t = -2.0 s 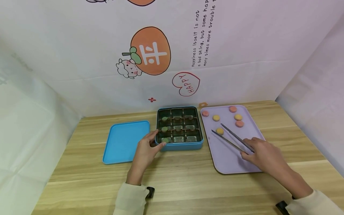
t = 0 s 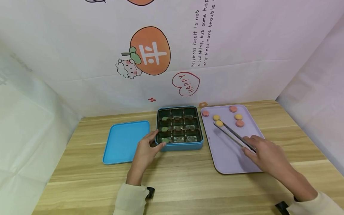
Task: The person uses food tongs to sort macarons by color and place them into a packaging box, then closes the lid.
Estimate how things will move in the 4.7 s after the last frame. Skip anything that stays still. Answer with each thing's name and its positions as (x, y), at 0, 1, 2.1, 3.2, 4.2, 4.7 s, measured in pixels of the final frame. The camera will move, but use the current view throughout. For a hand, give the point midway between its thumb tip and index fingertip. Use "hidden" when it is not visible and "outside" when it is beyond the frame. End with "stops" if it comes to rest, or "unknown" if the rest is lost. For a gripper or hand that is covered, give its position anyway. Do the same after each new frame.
metal food tongs: (235, 137) (223, 140) (198, 144) (196, 144) (197, 144) (197, 138)
yellow macaron: (219, 123) (203, 125) (182, 135) (180, 134) (179, 140) (179, 140)
right hand: (245, 146) (232, 146) (210, 150) (209, 149) (210, 150) (212, 146)

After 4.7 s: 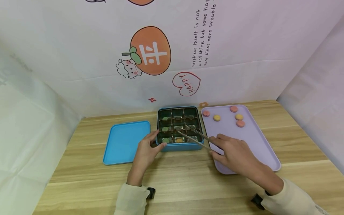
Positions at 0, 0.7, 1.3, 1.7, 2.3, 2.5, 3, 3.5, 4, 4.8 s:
metal food tongs: (198, 139) (219, 127) (228, 124) (228, 124) (229, 125) (230, 125) (230, 126) (229, 124) (225, 122) (208, 128)
yellow macaron: (217, 118) (217, 118) (217, 118) (217, 118) (217, 116) (217, 116) (217, 117) (215, 113) (210, 111) (193, 117)
right hand: (213, 146) (230, 134) (237, 130) (240, 134) (239, 134) (240, 135) (240, 135) (238, 132) (235, 130) (218, 133)

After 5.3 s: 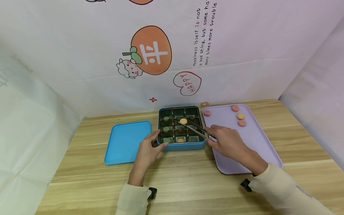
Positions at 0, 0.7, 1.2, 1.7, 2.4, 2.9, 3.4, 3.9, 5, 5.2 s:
metal food tongs: (198, 130) (196, 132) (199, 130) (214, 127) (231, 126) (246, 126) (251, 124) stops
right hand: (210, 134) (209, 136) (212, 136) (225, 134) (242, 134) (257, 133) (260, 130) (260, 129) (260, 136) (260, 136)

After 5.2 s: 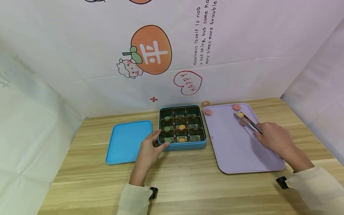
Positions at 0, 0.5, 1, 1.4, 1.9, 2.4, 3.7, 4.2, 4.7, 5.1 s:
metal food tongs: (250, 124) (249, 122) (241, 121) (230, 120) (209, 120) (196, 121) (190, 119) (190, 119) (201, 120) (213, 120)
yellow macaron: (241, 115) (238, 112) (230, 110) (218, 109) (197, 110) (185, 112) (180, 117) stops
right hand: (261, 135) (260, 134) (251, 133) (240, 132) (220, 131) (206, 127) (200, 125) (201, 126) (212, 128) (223, 129)

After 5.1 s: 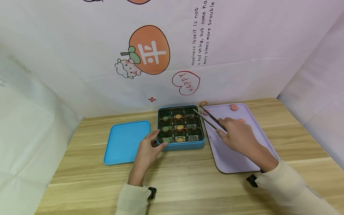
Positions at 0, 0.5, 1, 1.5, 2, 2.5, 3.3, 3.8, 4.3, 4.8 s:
metal food tongs: (211, 120) (237, 124) (252, 130) (251, 131) (251, 131) (246, 130) (226, 137) (214, 142) stops
pink macaron: (241, 121) (241, 121) (241, 121) (242, 121) (241, 120) (235, 119) (212, 125) (199, 131) (196, 132) (195, 139)
right hand: (221, 128) (246, 134) (263, 142) (263, 144) (262, 143) (256, 139) (237, 145) (224, 149) (221, 150) (222, 150)

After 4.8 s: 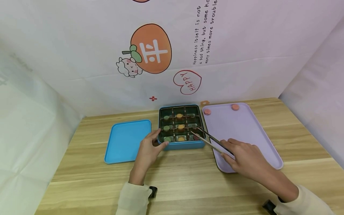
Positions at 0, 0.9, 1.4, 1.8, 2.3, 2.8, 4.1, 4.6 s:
metal food tongs: (213, 143) (214, 141) (220, 130) (222, 124) (218, 119) (216, 118) (220, 119) (220, 119)
right hand: (223, 150) (224, 148) (230, 138) (231, 131) stops

